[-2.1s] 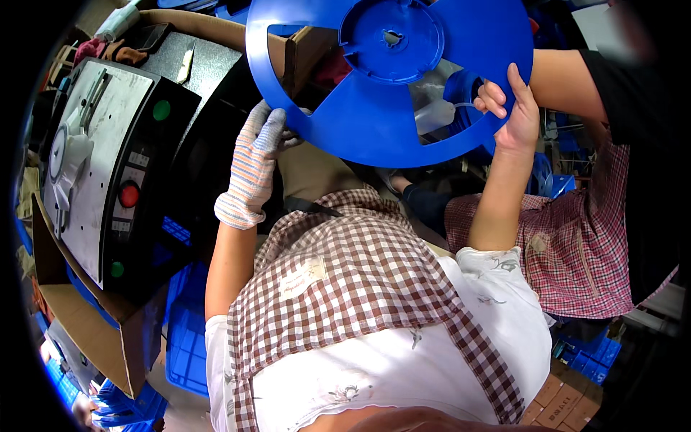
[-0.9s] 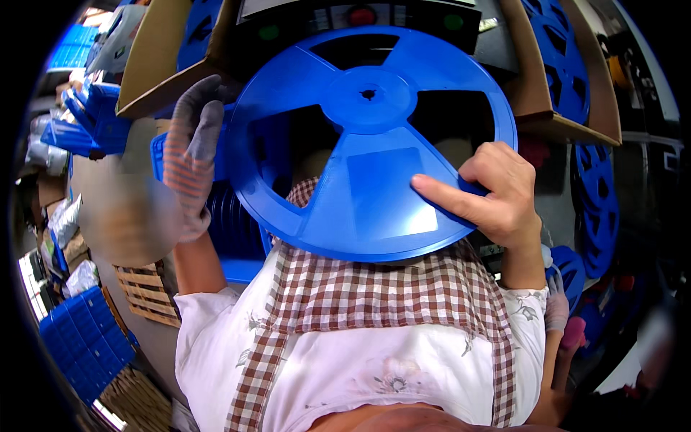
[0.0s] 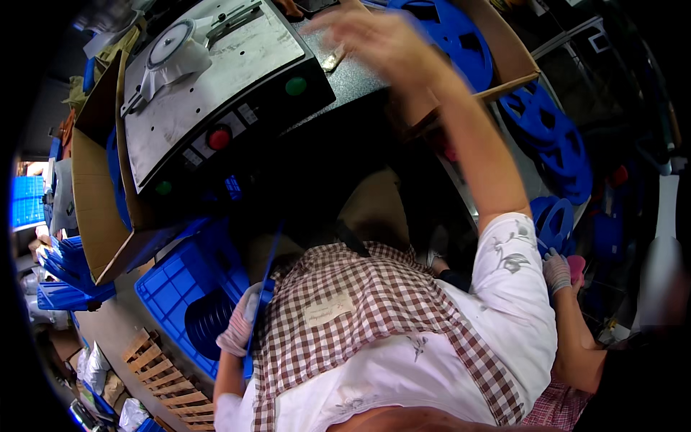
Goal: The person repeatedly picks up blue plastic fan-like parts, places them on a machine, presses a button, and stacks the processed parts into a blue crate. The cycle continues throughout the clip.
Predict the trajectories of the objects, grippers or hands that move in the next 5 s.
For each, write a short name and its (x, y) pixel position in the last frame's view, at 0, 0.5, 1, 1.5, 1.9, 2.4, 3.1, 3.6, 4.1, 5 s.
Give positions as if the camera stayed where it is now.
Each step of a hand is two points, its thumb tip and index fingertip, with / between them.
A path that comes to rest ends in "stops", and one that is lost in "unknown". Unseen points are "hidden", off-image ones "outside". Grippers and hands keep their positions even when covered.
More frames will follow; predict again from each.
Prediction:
blue plastic reel half: (262, 297) (252, 293) (178, 230) (157, 215) (163, 219) (181, 212) (198, 164) (186, 51) (158, 64) (173, 59)
blue plastic reel half: (445, 38) (430, 21) (413, 63) (214, 250) (222, 237) (220, 206) (197, 130) (171, 31) (145, 48) (162, 40)
left hand: (265, 299)/(271, 291) (261, 329)/(258, 309) (190, 287)/(196, 252) (195, 259)/(178, 204) (201, 257)/(172, 200) (210, 248)/(178, 192) (202, 196)/(190, 174) (137, 89)/(140, 76) (130, 135)/(120, 122) (144, 155)/(125, 138)
right hand: (338, 63)/(326, 45) (435, 8)/(443, 18) (447, 108)/(396, 72) (211, 257)/(180, 186) (217, 249)/(189, 182) (213, 238)/(184, 178) (220, 190)/(183, 120) (184, 17)/(184, 1) (200, 16)/outside (308, 172)/(283, 151)

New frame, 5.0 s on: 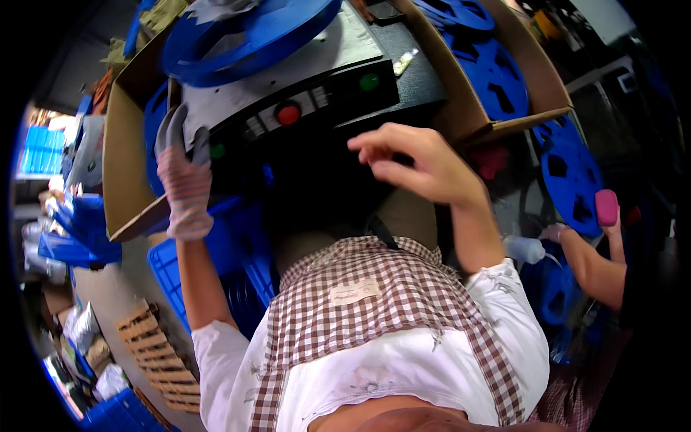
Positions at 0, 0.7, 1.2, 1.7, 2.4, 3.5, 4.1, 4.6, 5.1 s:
blue plastic reel half: (254, 38) (247, 42) (264, 26) (234, 123) (225, 275) hidden hidden hidden hidden
blue plastic reel half: (246, 16) (239, 26) (261, 18) (225, 117) (211, 276) hidden hidden hidden hidden
blue plastic reel half: (157, 130) (157, 130) hidden hidden hidden hidden (176, 106) (165, 95) (122, 131)
blue plastic reel half: (456, 11) (456, 11) (456, 11) (456, 11) (456, 11) (456, 11) (456, 11) (456, 11) outside
left hand: (204, 124)/(188, 102) (213, 82)/(208, 51) (183, 49)/(189, 38) unknown
right hand: (382, 173)/(363, 149) (279, 394)/(279, 378) (373, 228)/(363, 219) (347, 209)/(335, 204) (220, 235)/(204, 234) (326, 214)/(318, 215) (422, 159)/(411, 155) (537, 61)/(527, 53) (461, 3)/outside

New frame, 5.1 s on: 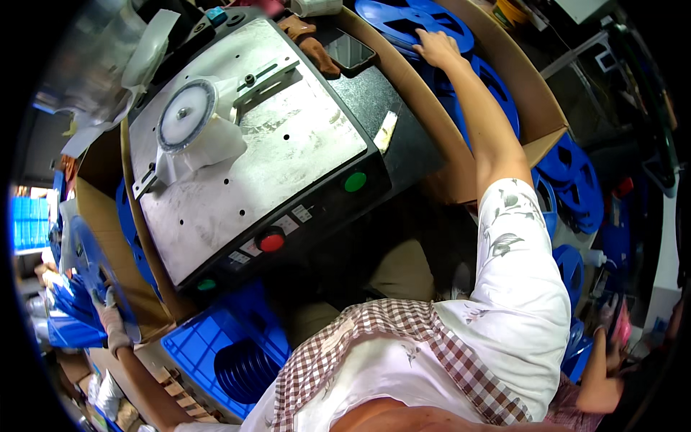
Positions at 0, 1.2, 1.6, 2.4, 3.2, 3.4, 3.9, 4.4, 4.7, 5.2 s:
blue plastic reel half: (97, 275) (235, 339) (244, 350) (275, 297) (227, 115) (228, 112) stops
blue plastic reel half: (413, 24) (458, 205) (348, 333) (288, 272) (209, 89) (212, 87) stops
left hand: (109, 312)/(94, 305) (279, 365)/(243, 328) (323, 370)/(259, 339) (272, 337)/(259, 303) (160, 187)/(170, 165) (164, 194)/(174, 170) (218, 250)/(182, 239) (219, 255)/(191, 247) (217, 274)/(191, 265) (226, 324)/(210, 311)
right hand: (399, 44)/(402, 29) (443, 271)/(427, 213) (348, 386)/(305, 331) (348, 346)/(298, 281) (215, 83)/(204, 46) (217, 78)/(210, 40) (388, 149)/(394, 114) (386, 150)/(397, 120) (404, 135)/(406, 110) (423, 46)/(420, 26)

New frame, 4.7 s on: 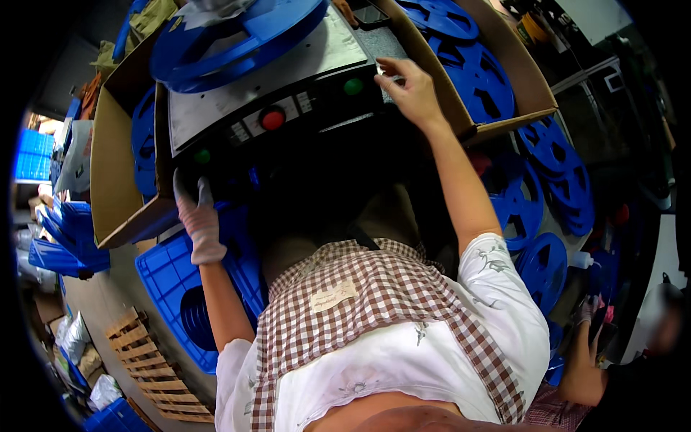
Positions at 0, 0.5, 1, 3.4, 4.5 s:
blue plastic reel half: (243, 45) (243, 45) (243, 45) (225, 306) (237, 287)
blue plastic reel half: (235, 24) (235, 24) (235, 24) (215, 309) (227, 289)
blue plastic reel half: (437, 15) (437, 14) (438, 16) outside (294, 27)
left hand: (200, 182)/(180, 169) (194, 222)/(183, 205) (182, 181)/(178, 157) (179, 342)/(183, 345) (199, 318)/(202, 315)
right hand: (377, 75)/(382, 58) (419, 28)/(419, 12) (445, 42)/(449, 40) (482, 19)/outside (386, 64)/(286, 77)

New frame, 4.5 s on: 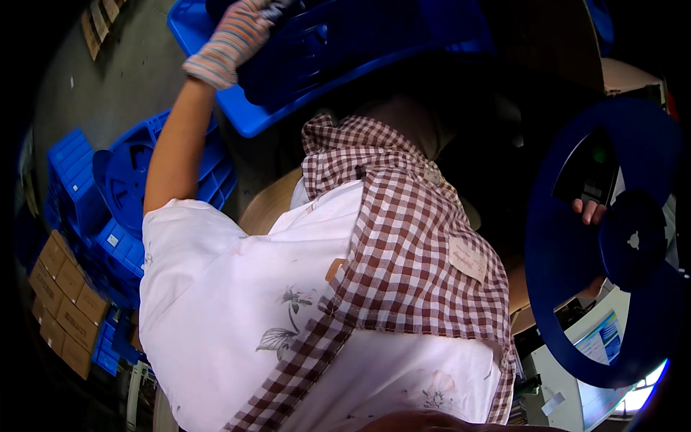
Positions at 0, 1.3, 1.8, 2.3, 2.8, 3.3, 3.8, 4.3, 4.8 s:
blue plastic reel half: (633, 240) (573, 333) (561, 345) (560, 278) (585, 233) (592, 231) (584, 207) (595, 234) (595, 180)
blue plastic reel half: hidden (530, 1) outside (544, 4) (605, 203) (606, 140) (590, 131) (580, 164) (565, 133)
left hand: outside/(275, 1) outside outside unknown
right hand: (602, 291)/(613, 217) (536, 343)/(563, 310) (536, 359)/(554, 362) (544, 295)/(548, 258) (592, 249)/(600, 202) (599, 236)/(621, 217) (592, 221)/(609, 200) (589, 226)/(611, 202) (583, 229)/(620, 211)

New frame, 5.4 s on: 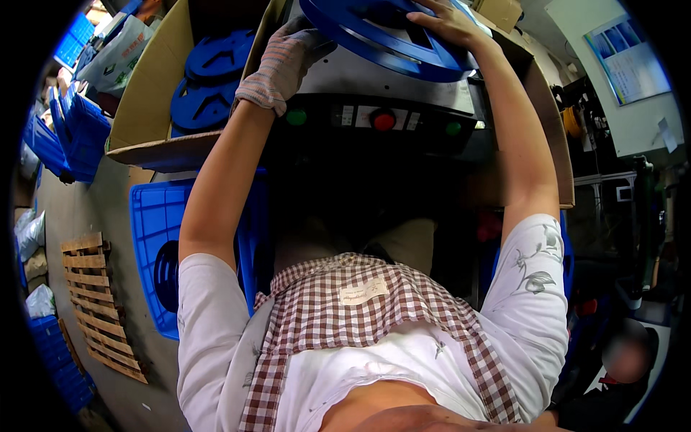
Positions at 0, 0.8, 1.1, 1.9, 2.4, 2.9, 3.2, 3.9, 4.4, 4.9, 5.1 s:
blue plastic reel half: (391, 13) (379, 12) (379, 13) (382, 13) (388, 20) (376, 12) (365, 5) (202, 312) (216, 321) stops
blue plastic reel half: (383, 39) (374, 37) (376, 37) (378, 32) (375, 39) (362, 32) (357, 24) (220, 325) (217, 333) stops
left hand: (308, 31)/(316, 16) (313, 39)/(325, 39) (305, 68)/(306, 54) (258, 172)/(247, 152) (231, 291)/(230, 287) (249, 299)/(248, 295) (248, 298)/(242, 294) (241, 296)/(240, 295) (233, 300)/(232, 297) (262, 295)/(258, 291) (271, 322)/(272, 321)
right hand: (404, 18)/outside (392, 14)/outside (408, 18)/outside (460, 117)/(478, 98) (399, 66)/(395, 40) (384, 50)/(371, 27) (399, 25)/(387, 14) (214, 275)/(206, 270) (254, 300)/(239, 304) (269, 262)/(254, 259) (268, 270)/(253, 268)

